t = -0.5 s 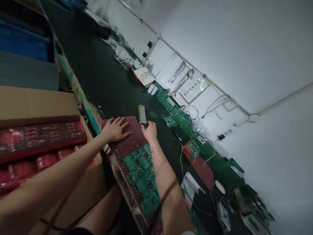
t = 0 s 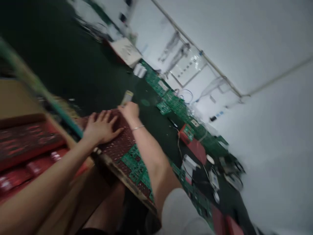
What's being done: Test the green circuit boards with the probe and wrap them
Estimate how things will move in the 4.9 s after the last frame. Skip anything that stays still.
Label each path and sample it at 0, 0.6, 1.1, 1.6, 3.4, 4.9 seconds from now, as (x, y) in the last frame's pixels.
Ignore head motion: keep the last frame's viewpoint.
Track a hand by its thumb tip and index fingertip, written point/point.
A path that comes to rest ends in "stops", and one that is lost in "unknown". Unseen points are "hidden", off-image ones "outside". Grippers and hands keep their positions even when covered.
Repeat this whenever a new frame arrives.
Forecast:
test probe with thin cable: (176, 129) (178, 134) (196, 157) (220, 210) (222, 209) hidden
small yellow box: (127, 99) (137, 105) hidden hidden hidden hidden
left hand: (120, 128)/(115, 116) (162, 134)/(157, 123) (215, 170)/(209, 171) (244, 199)/(240, 209) (181, 207)/(171, 196) (213, 214)/(210, 215)
right hand: (118, 106)/(123, 107) (181, 139)/(182, 139) (239, 180)/(240, 180) (236, 222)/(231, 221) (229, 208)/(225, 212) unknown

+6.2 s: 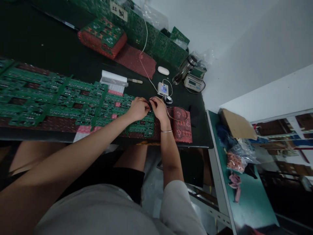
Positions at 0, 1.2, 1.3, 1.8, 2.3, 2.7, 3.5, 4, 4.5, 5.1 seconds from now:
test probe with thin cable: (151, 100) (153, 120) (152, 121) (151, 120) (150, 120) (150, 121) (156, 119) (153, 118) (143, 115) (142, 115)
left hand: (148, 108)/(149, 110) (145, 117)/(150, 109) (138, 118)/(143, 109) (96, 143)/(99, 140) (90, 144)/(94, 145) (93, 143)/(97, 145) (146, 131)/(147, 133) (148, 143)/(150, 137) (98, 139)/(103, 132) (93, 143)/(97, 145)
right hand: (149, 100)/(148, 101) (150, 122)/(148, 124) (149, 122)/(147, 123) (149, 122)/(147, 123) (149, 123)/(148, 123) (148, 123)/(147, 123) (155, 120)/(153, 122) (150, 120)/(149, 120) (139, 119)/(137, 119) (140, 119)/(140, 119)

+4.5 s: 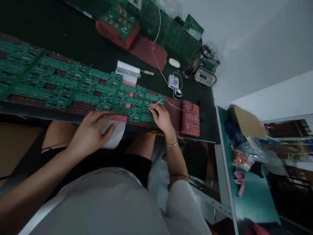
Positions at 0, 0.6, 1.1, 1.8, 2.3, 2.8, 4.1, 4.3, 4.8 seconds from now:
test probe with thin cable: (154, 106) (153, 105) (153, 105) (160, 103) (160, 103) (154, 92) (140, 82) stops
left hand: (115, 123)/(119, 117) (111, 127)/(113, 130) (117, 119)/(119, 121) (148, 101)/(147, 102) (147, 100)/(148, 100) (147, 112)/(151, 105) (113, 130)/(117, 129) (114, 129)/(116, 131) (130, 92)/(132, 94)
right hand: (150, 109)/(148, 109) (151, 108)/(151, 109) (151, 108)/(150, 109) (158, 105)/(157, 106) (158, 105)/(157, 106) (152, 93)/(153, 94) (138, 83)/(139, 86) stops

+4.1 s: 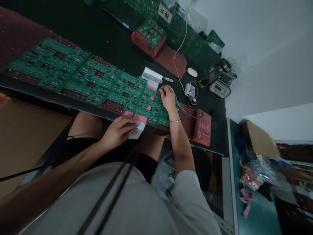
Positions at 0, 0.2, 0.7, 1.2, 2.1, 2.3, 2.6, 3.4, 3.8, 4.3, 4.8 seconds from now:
test probe with thin cable: (161, 87) (161, 88) (161, 88) (161, 88) (156, 107) (156, 107) (155, 107) (155, 107) (155, 107) (155, 106) (152, 99)
left hand: (135, 128)/(137, 128) (136, 128)/(137, 130) (153, 96)/(153, 98) (156, 96)/(156, 96) (144, 101)/(151, 98) (135, 118)/(139, 118) (138, 128)/(140, 128) (144, 123)/(144, 125) (151, 117)/(151, 119) (150, 120)/(154, 117) (147, 128)/(150, 120)
right hand: (159, 88)/(159, 90) (159, 88)/(159, 90) (159, 88)/(159, 90) (159, 88)/(158, 90) (153, 108)/(153, 110) (152, 109)/(152, 110) (152, 108)/(152, 109) (153, 108)/(153, 109) (153, 108)/(153, 109) (152, 108)/(152, 109) (148, 101)/(146, 100)

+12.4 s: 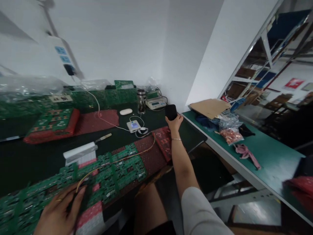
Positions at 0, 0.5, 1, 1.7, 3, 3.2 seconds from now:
test probe with thin cable: (77, 188) (78, 188) (79, 189) (81, 189) (65, 171) (65, 169)
black smartphone: (171, 112) (172, 112) (171, 113) (170, 123) (157, 137) (157, 137)
right hand: (167, 118)/(176, 114) (167, 117)/(177, 114) (167, 118)/(176, 114) (169, 121)/(175, 117) (59, 174)/(64, 176) (60, 174)/(63, 176)

